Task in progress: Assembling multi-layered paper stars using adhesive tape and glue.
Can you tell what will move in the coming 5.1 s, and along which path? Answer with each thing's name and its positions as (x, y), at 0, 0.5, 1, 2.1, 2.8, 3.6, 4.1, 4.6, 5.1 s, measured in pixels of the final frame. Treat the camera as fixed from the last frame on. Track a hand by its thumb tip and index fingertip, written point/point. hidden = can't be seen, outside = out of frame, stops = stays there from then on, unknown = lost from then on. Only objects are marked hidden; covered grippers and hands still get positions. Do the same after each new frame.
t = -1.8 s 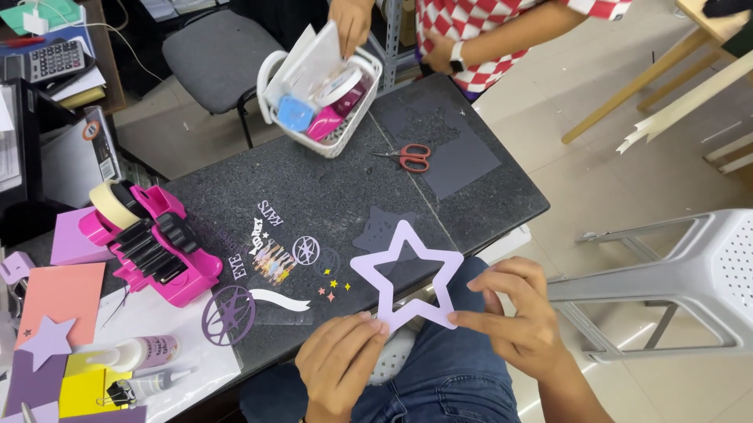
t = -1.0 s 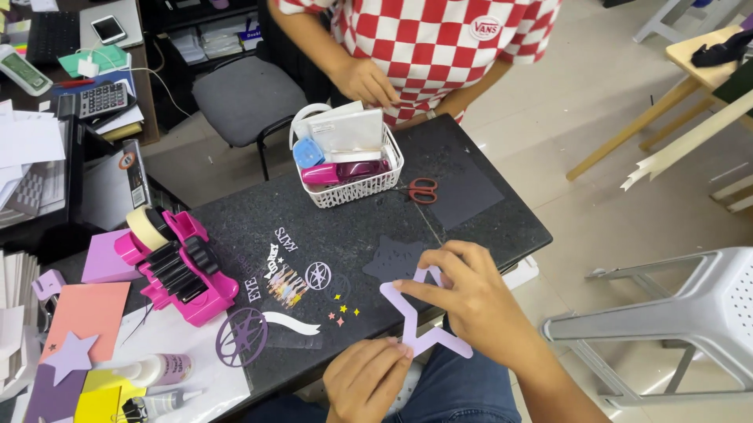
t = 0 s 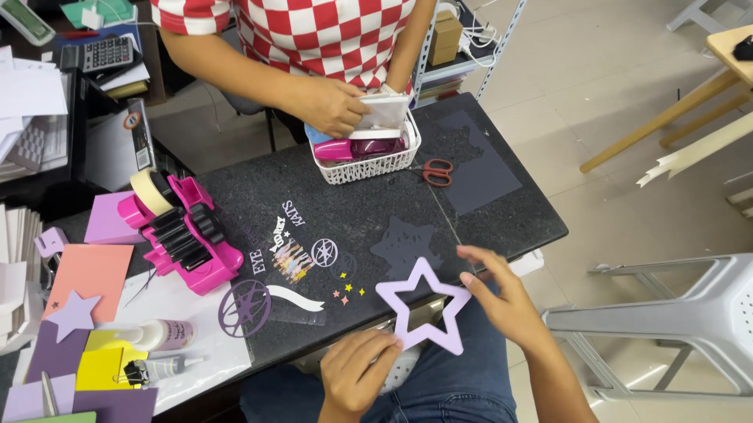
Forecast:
lavender paper star outline: (424, 307) (389, 335) (354, 340) (414, 263) stops
white foam tape roll: hidden hidden hidden (350, 192) (340, 221) (462, 220) (458, 224) (462, 263) (421, 366)
translucent dark star cutout: (406, 244) (406, 244) (399, 265) hidden hidden hidden hidden (394, 270) (394, 270)
left hand: (397, 342)/(398, 346) (361, 372)/(362, 373) (338, 379)/(338, 384) (389, 282)/(400, 276) (382, 286)/(393, 282) (381, 255)/(390, 249) (372, 297)/(389, 279) (393, 289)/(395, 270) (430, 364)/(436, 305)
right hand: (465, 277)/(456, 251) (416, 291)/(414, 263) (405, 320)/(398, 278) (437, 246)/(435, 232) (355, 239)/(347, 228) (453, 242)/(438, 244) (460, 251)/(432, 243) (457, 288)/(451, 271) (432, 355)/(416, 355)

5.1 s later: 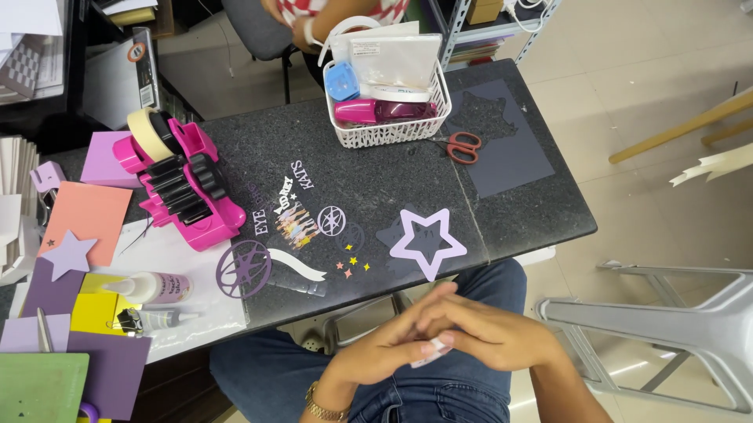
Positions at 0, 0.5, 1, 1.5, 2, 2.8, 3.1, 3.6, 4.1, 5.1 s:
white foam tape roll: (431, 350) (407, 412) (406, 410) (370, 348) (383, 361) (386, 363) (395, 372) (386, 356) (375, 330) (358, 325)
red-handled scissors: (458, 146) (457, 146) (474, 177) (467, 330) (470, 365) (466, 360) (467, 367) (465, 350) (462, 350) (516, 211)
small white foam tape piece: hidden hidden hidden hidden hidden hidden hidden hidden (408, 330) (425, 350)
left hand: (438, 347)/(451, 286) (407, 403)/(422, 391) outside/(419, 392) (384, 364)/(384, 323) (402, 386)/(411, 335) (403, 391)/(418, 343) (409, 399)/(424, 355) (387, 356)/(408, 319) (407, 329)/(406, 325) (418, 344)/(388, 332)
right hand: (442, 339)/(424, 336) (459, 153)/(465, 143) (489, 186)/(487, 177) (459, 357)/(463, 332) (471, 399)/(494, 367) (466, 364)/(500, 365) (473, 397)/(484, 365) (469, 388)/(478, 352) (461, 391)/(473, 354) (427, 346)/(416, 342)

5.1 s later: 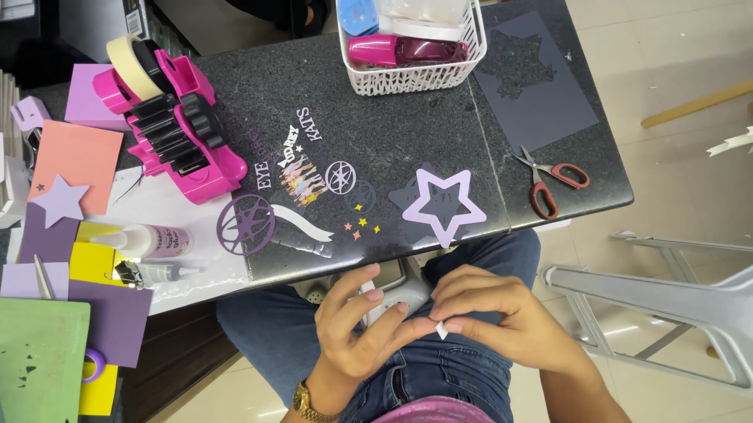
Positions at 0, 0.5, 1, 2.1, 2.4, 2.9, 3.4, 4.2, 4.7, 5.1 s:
lavender paper star outline: (444, 206) (444, 206) (446, 196) (447, 197) (448, 197) (447, 196) (444, 190) (437, 207) stops
white foam tape roll: (369, 302) hidden hidden hidden hidden hidden hidden (288, 360) (291, 354) (349, 344)
dark purple circular star cutout: (246, 224) (246, 224) (246, 224) (246, 224) (246, 224) (246, 224) (246, 224) (247, 262) (273, 171) (375, 74)
small white foam tape piece: (441, 330) (468, 273) (466, 179) (467, 182) (468, 181) (466, 180) hidden hidden hidden hidden
left hand: (433, 321)/(401, 309) (440, 261)/(426, 233) (446, 226)/(454, 190) (455, 222)/(463, 183) (454, 222)/(462, 185) (454, 222)/(463, 182) (445, 233)/(442, 185) (305, 349)/(310, 335) (295, 346)/(303, 341) (348, 334)/(352, 326)
right hand: (443, 326)/(431, 321) (476, 267)/(472, 269) (468, 175)/(468, 174) (469, 176)/(477, 176) (470, 174)/(474, 178) (468, 173)/(472, 178) (476, 164)/(480, 166) (267, 282)/(263, 285) (295, 184)/(294, 183) (406, 113)/(417, 122)

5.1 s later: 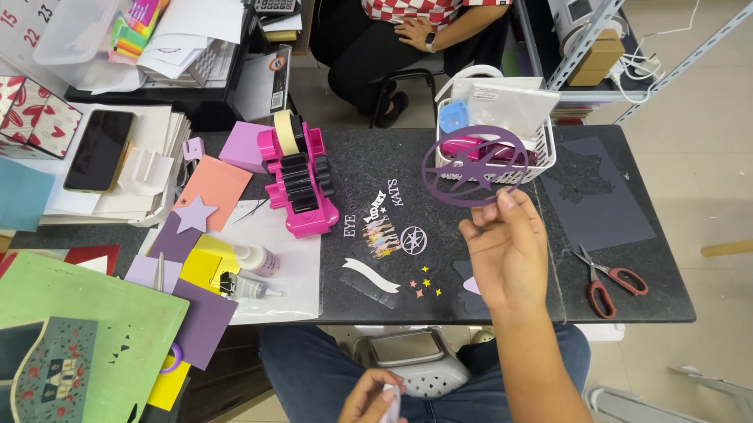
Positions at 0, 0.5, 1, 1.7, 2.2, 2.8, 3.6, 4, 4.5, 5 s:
white foam tape roll: (391, 403) (423, 418) (423, 422) outside outside (485, 378) (497, 394) (501, 397) (502, 405) (496, 410)
red-handled scissors: (602, 278) (602, 278) (602, 278) (602, 278) (599, 286) (566, 400) outside (568, 422) outside (558, 419)
dark purple circular star cutout: (475, 166) (474, 178) (426, 209) (338, 271) stops
left hand: (391, 392)/(395, 385) (420, 411)/(426, 410) unknown
right hand: (500, 197)/(508, 205) (499, 208)/(506, 214) (448, 237)/(451, 239) (434, 286)/(431, 281) (598, 305)/(614, 290) (569, 410)/(545, 416) outside outside outside outside

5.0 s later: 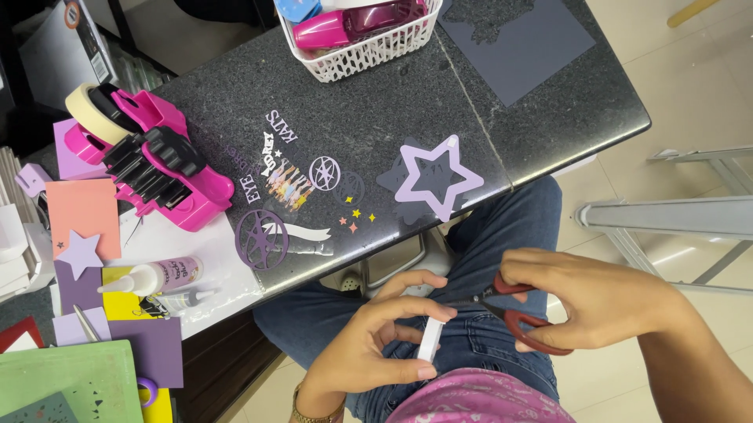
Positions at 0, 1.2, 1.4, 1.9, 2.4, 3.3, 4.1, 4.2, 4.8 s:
white foam tape roll: (431, 341) (442, 338) (450, 322) (400, 275) hidden hidden hidden hidden (457, 239)
red-handled scissors: (506, 311) (554, 133) stops
small white foam tape piece: hidden (433, 274) (438, 257) (506, 201) (476, 184) stops
left hand: (436, 373)/(450, 318) (440, 369)/(436, 265) (455, 353)/(426, 244) (409, 278)/(425, 243) (453, 231)/(463, 198) (462, 231)/(467, 195) (463, 230)/(470, 194) (463, 230)/(470, 194) (486, 234)/(460, 187)
right hand: (517, 328)/(521, 309) (439, 274)/(434, 270) (448, 262)/(444, 256) (511, 205)/(511, 202) (481, 185)/(481, 184) (479, 187)/(482, 187) (501, 192)/(480, 183) (503, 193)/(477, 183) (483, 236)/(473, 214)

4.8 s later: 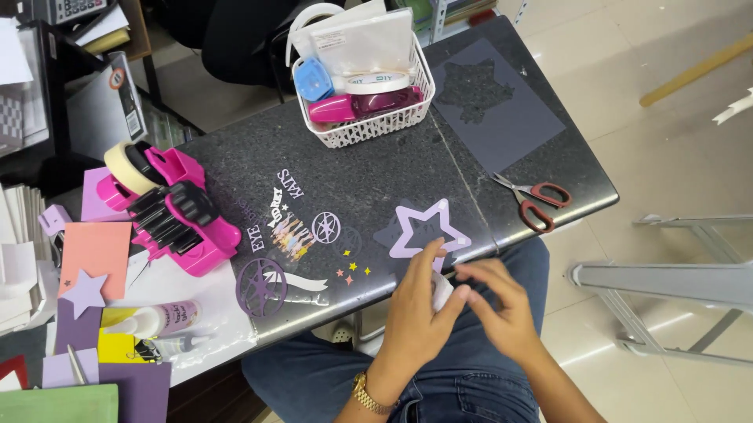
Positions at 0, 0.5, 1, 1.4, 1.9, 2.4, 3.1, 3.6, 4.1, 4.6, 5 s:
white foam tape roll: (441, 290) (442, 314) (438, 325) (420, 330) (414, 331) (421, 363) (423, 371) (426, 383) (420, 383) (438, 366) (410, 341)
red-handled scissors: (533, 199) (533, 199) (533, 199) (530, 198) (536, 231) (497, 366) (500, 363) (495, 362) (538, 204) stops
left hand: (467, 287)/(445, 243) (443, 346)/(458, 280) (457, 353)/(449, 301) (435, 357)/(421, 304) (431, 365)/(415, 302) (437, 405)/(434, 330) (434, 413)/(442, 340) outside/(441, 349) outside/(419, 319) (449, 404)/(429, 301) (421, 364)/(415, 299)
right hand: (466, 289)/(457, 268) (456, 311)/(452, 293) (464, 295)/(467, 273) (548, 215)/(558, 191) (536, 252)/(547, 242) (510, 396)/(507, 371) (501, 389)/(527, 363) (504, 397)/(510, 356) (537, 219)/(549, 200) (437, 313)/(431, 308) (456, 288)/(456, 285)

